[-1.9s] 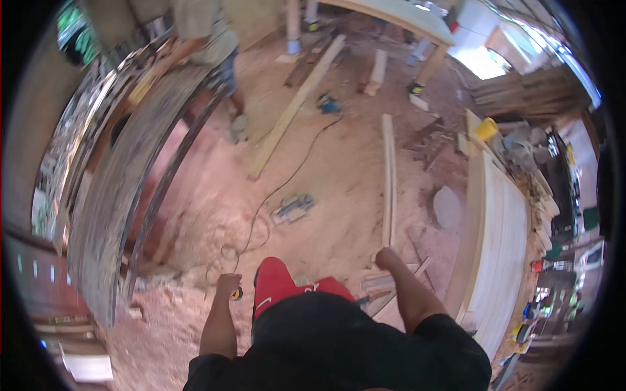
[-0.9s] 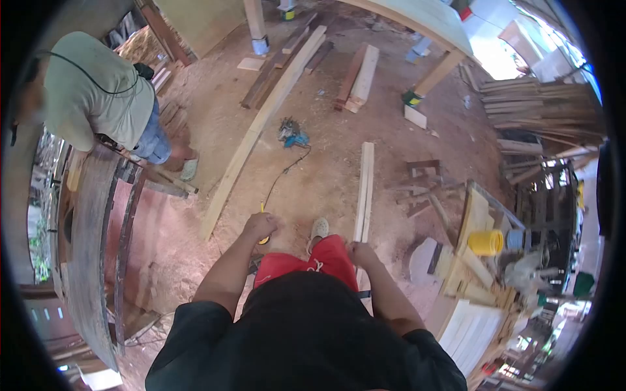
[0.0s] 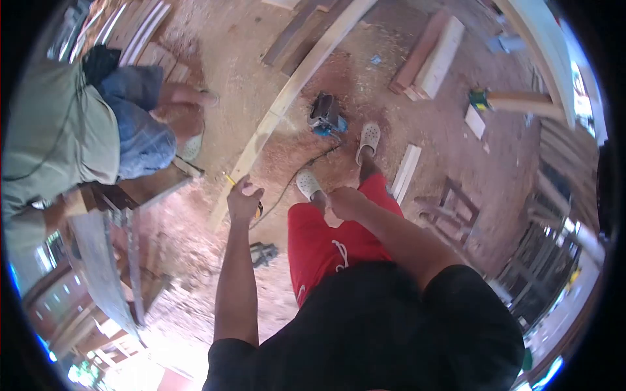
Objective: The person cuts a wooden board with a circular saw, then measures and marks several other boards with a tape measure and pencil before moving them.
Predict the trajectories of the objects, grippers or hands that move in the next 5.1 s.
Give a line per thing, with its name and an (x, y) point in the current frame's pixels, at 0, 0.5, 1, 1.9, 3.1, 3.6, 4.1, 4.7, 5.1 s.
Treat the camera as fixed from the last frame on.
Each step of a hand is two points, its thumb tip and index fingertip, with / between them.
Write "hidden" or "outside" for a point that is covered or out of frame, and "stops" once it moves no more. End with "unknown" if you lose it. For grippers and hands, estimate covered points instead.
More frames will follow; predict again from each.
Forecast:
blue circular saw: (326, 115) (326, 115) (329, 115) (291, 137) (288, 136) (284, 138) stops
yellow and black tape measure: (258, 210) (258, 157) (258, 150) hidden hidden hidden hidden hidden hidden
yellow pencil: (230, 180) (243, 134) (250, 130) (246, 133) hidden hidden (237, 139) stops
shorter pale board section: (245, 161) (244, 158) (246, 151) (244, 168) (242, 167) (242, 167) (238, 173) stops
left hand: (263, 190)/(247, 177) (264, 146)/(251, 135) (268, 145)/(259, 138) (262, 150)/(255, 144) (279, 188)/(277, 188) (252, 209)/(250, 211) (253, 159)/(245, 152) stops
right hand: (334, 206)/(335, 203) (320, 144)/(318, 139) (316, 134)/(316, 131) (298, 146)/(296, 140) (293, 146)/(292, 140) (290, 146)/(288, 141) stops

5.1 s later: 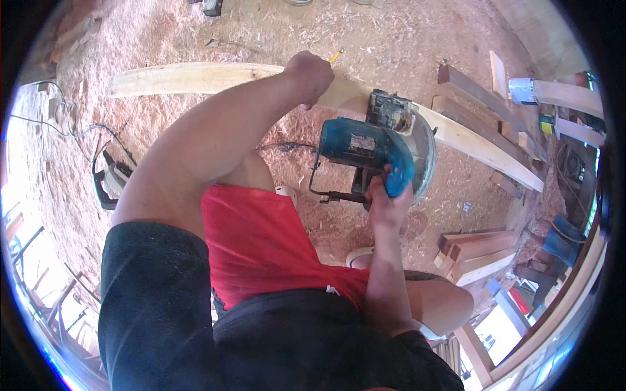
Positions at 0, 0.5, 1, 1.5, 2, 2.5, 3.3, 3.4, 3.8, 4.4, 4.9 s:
blue circular saw: (379, 149) (383, 124) (385, 121) (386, 117) (389, 118) (404, 122) (451, 221) (445, 211) (414, 201) stops
yellow pencil: (335, 57) (335, 58) (334, 62) (335, 61) (331, 62) (319, 71) (290, 51) hidden hidden hidden hidden
shorter pale board section: (249, 76) (241, 79) (237, 78) (235, 78) (247, 81) (248, 88) (279, 83) (266, 83) (268, 84) (365, 33) hidden
left hand: (302, 105)/(309, 85) (301, 107)/(310, 85) (302, 108)/(310, 87) (300, 108)/(310, 86) (301, 108)/(315, 83) (288, 115)/(300, 89) (265, 90)/(288, 67) (245, 96)/(271, 64) (247, 95)/(258, 64) (300, 65)/(293, 14) unknown
right hand: (375, 178)/(386, 166) (383, 153)/(391, 140) (384, 150)/(392, 136) (386, 145)/(394, 132) (388, 143)/(395, 128) (401, 145)/(409, 123) (438, 225)/(441, 211) (424, 216)/(423, 211) (381, 199)/(381, 196) (408, 221)/(408, 213) (473, 246)/(522, 217)

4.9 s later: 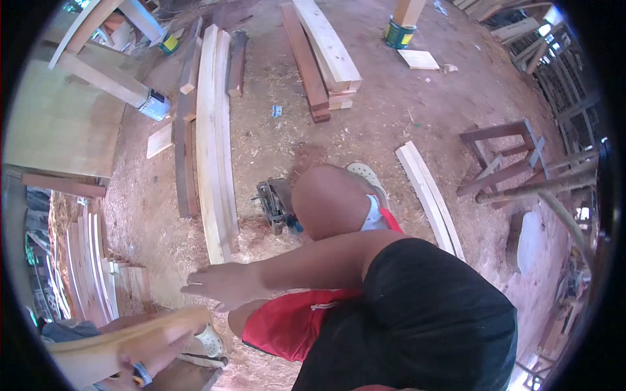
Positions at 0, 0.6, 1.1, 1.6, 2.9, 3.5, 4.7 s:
yellow and black tape measure: (140, 375) (152, 316) (177, 246) (218, 297) (242, 278) (224, 269) (184, 241)
yellow pencil: hidden hidden (133, 220) (187, 303) (199, 278) (178, 262) (154, 220)
shorter pale board section: (117, 347) (152, 233) (243, 103) (277, 63) (301, 44) (298, 40) (298, 40)
right hand: (222, 310)/(185, 290) (214, 240)/(188, 181) (253, 124)/(260, 111) (276, 64)/(279, 70) (314, 84)/(301, 73) (277, 71)/(274, 66) (276, 82)/(276, 81)

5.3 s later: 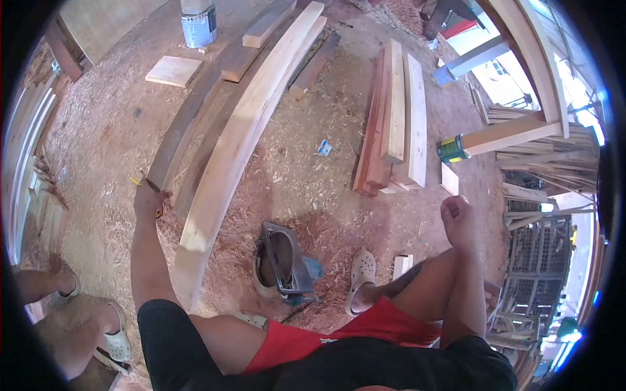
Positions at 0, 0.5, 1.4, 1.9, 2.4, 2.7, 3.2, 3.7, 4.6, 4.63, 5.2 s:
yellow and black tape measure: (158, 210) (178, 250) outside (419, 372) (417, 322) (461, 285) (488, 271) (389, 283) (361, 228) (360, 225) (303, 207)
yellow pencil: (136, 182) (126, 176) hidden outside hidden hidden hidden hidden hidden hidden (297, 145)
dark board with pale planed side: (201, 93) (196, 89) (281, 159) (343, 156) (351, 141) (372, 154) (380, 130) (350, 150) (353, 137) (353, 135) (368, 103)
left hand: (168, 195)/(147, 183) (156, 192)/(139, 180) outside (421, 363)/outside (429, 283)/(383, 278) (479, 235)/(434, 237) (511, 206)/(479, 211) (392, 246)/(374, 244) (362, 201)/(354, 200) (362, 197)/(354, 197) (321, 177)/(306, 163)
right hand: (445, 206)/(446, 206) (442, 210)/(442, 210) (352, 62)/(311, 64) (384, 78)/(352, 76) (419, 80)/(402, 77) (436, 89)/(422, 80) (440, 89)/(430, 80) (390, 113)/(386, 112) (413, 119)/(409, 110) (413, 118)/(409, 109) (396, 119)/(395, 109)

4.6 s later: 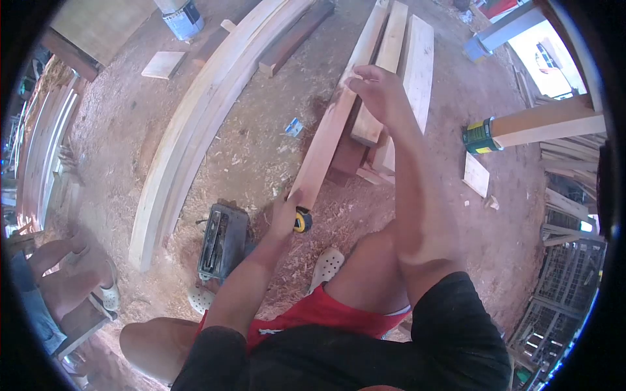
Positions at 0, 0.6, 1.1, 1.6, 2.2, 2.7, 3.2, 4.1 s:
yellow and black tape measure: (301, 221) (195, 195) (123, 216) (116, 207) (108, 194) (129, 265) (218, 390) hidden
yellow pencil: hidden (184, 134) (154, 159) (140, 172) (95, 165) (35, 217) (143, 340) (169, 314)
dark board with pale planed side: (335, 112) (359, 73) stops
dark rough brown board: hidden hidden (161, 138) (161, 123) (128, 117) (82, 145) (227, 133) (320, 97)
left hand: (302, 188)/(303, 186) (208, 165)/(202, 150) (129, 208)/(124, 203) (154, 186)/(152, 184) (116, 185)/(109, 177) (80, 241)/(60, 230) (223, 361)/(180, 345) (255, 334)/(201, 317)
right hand: (351, 80)/(358, 69) (327, 84)/(335, 71) (307, 118)/(314, 97) (300, 149)/(306, 125) (278, 154)/(289, 125) (195, 86)/(209, 91) (257, 48)/(248, 58) (365, 46)/(336, 43)

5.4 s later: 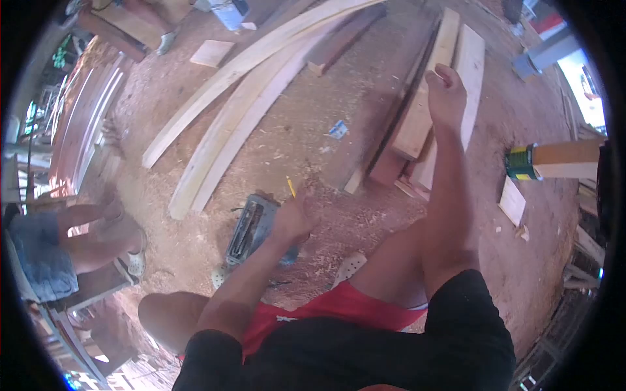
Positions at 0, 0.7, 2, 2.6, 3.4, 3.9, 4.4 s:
yellow and black tape measure: hidden (169, 198) (160, 203) (159, 204) (159, 204) (159, 203) (188, 248)
yellow pencil: (291, 187) (165, 148) (154, 167) (153, 167) (151, 171) (152, 167) hidden
left hand: (319, 217)/(305, 196) (182, 180)/(178, 164) (167, 192)/(163, 184) (168, 194)/(161, 189) (166, 195)/(160, 189) (169, 193)/(165, 181) (206, 258)/(212, 246)
right hand: (429, 72)/(438, 67) (313, 203)/(307, 175) (289, 204)/(292, 188) (279, 209)/(275, 187) (282, 209)/(279, 188) (249, 219)/(241, 191) (231, 237)/(227, 220)

